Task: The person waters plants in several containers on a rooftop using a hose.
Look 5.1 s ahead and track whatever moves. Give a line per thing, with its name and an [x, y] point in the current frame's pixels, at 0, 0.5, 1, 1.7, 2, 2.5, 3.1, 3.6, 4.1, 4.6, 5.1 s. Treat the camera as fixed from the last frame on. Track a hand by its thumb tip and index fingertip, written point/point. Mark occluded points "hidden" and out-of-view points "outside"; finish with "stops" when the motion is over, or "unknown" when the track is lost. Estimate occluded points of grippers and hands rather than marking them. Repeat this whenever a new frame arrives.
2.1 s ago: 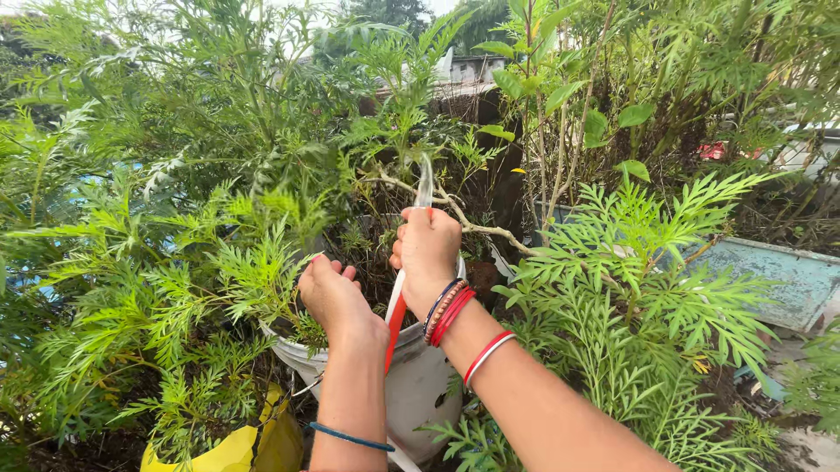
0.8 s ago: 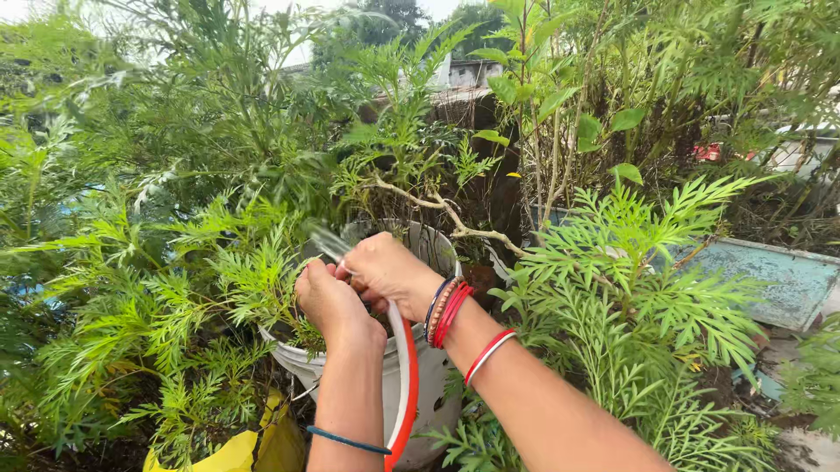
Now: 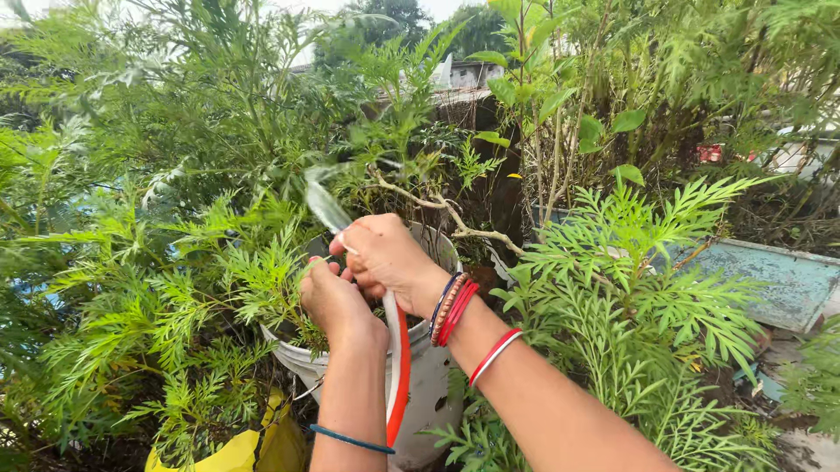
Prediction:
orange and white garden hose: [399, 347] [396, 329] [399, 354] [400, 337] [394, 332] [402, 348] [394, 341] [388, 338] [391, 352] [381, 364] [377, 309]
left hand: [315, 261]/[335, 263] [311, 260]/[325, 259] [312, 259]/[341, 262] [315, 258]/[330, 258] [314, 258]/[330, 257] [316, 258]/[346, 256] [311, 260]/[330, 258] [302, 270]/[314, 265] [297, 273]/[312, 270] [299, 272]/[312, 268] [312, 264]/[331, 263]
right hand: [348, 236]/[341, 251] [406, 208]/[396, 214] [335, 251]/[339, 270] [367, 222]/[358, 236] [378, 217]/[369, 226] [360, 245]/[356, 259] [361, 231]/[355, 245] [386, 219]/[379, 227] [359, 245]/[355, 255] [347, 255]/[343, 269] [365, 248]/[360, 253]

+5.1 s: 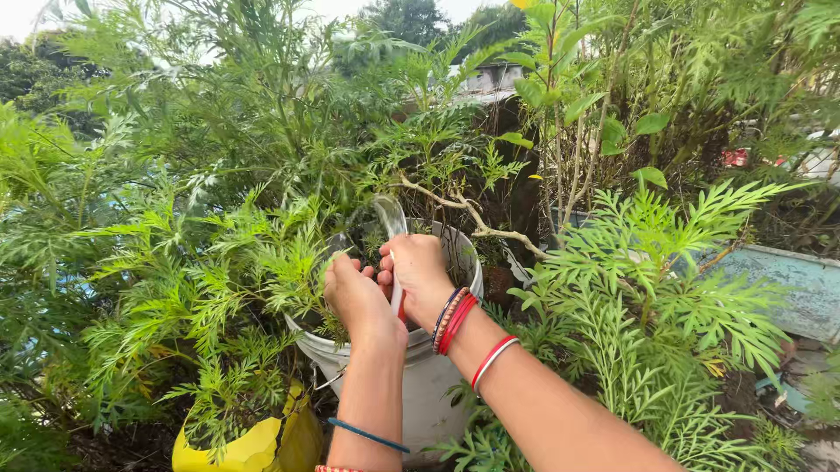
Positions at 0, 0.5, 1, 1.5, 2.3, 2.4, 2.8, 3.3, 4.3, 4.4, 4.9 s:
orange and white garden hose: [399, 304] [409, 362] [492, 351] [512, 359] [516, 356] [514, 355] [426, 356] [405, 375] [333, 404] [330, 406] [332, 425]
left hand: [339, 258]/[356, 258] [298, 261]/[313, 259] [295, 266]/[308, 263] [317, 259]/[325, 257] [319, 262]/[327, 259] [320, 261]/[328, 258] [324, 260]/[340, 259] [314, 269]/[340, 270] [176, 274]/[185, 268] [148, 281]/[155, 275] [186, 308]/[196, 303]
right hand: [389, 244]/[384, 249] [375, 261]/[372, 274] [412, 273]/[420, 287] [434, 275]/[443, 289] [448, 266]/[455, 281] [442, 262]/[449, 279] [368, 255]/[367, 277] [339, 271]/[346, 292] [281, 302]/[276, 320] [279, 305]/[275, 321] [249, 340]/[251, 356]

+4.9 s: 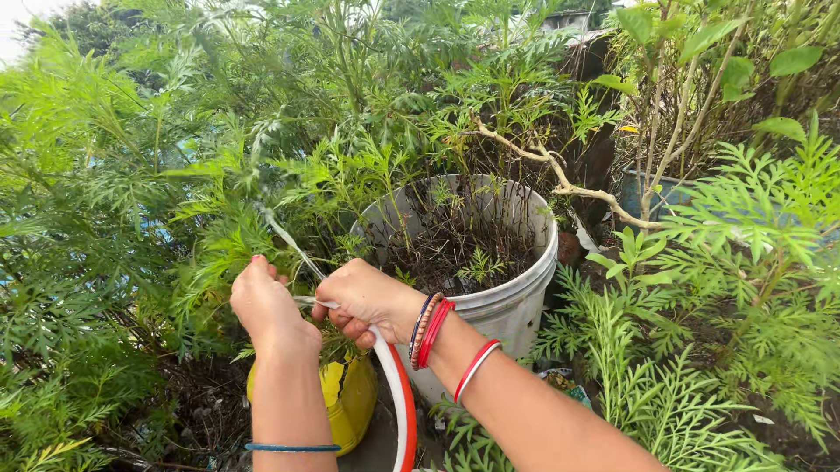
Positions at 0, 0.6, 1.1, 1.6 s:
orange and white garden hose: [400, 391] [396, 358] [399, 343] [400, 340]
left hand: [257, 262]/[266, 257] [295, 232]/[296, 220] [363, 230]/[386, 248] [370, 230]/[398, 254]
right hand: [319, 298]/[320, 314] [366, 246]/[362, 257] [380, 230]/[375, 250] [385, 232]/[388, 255]

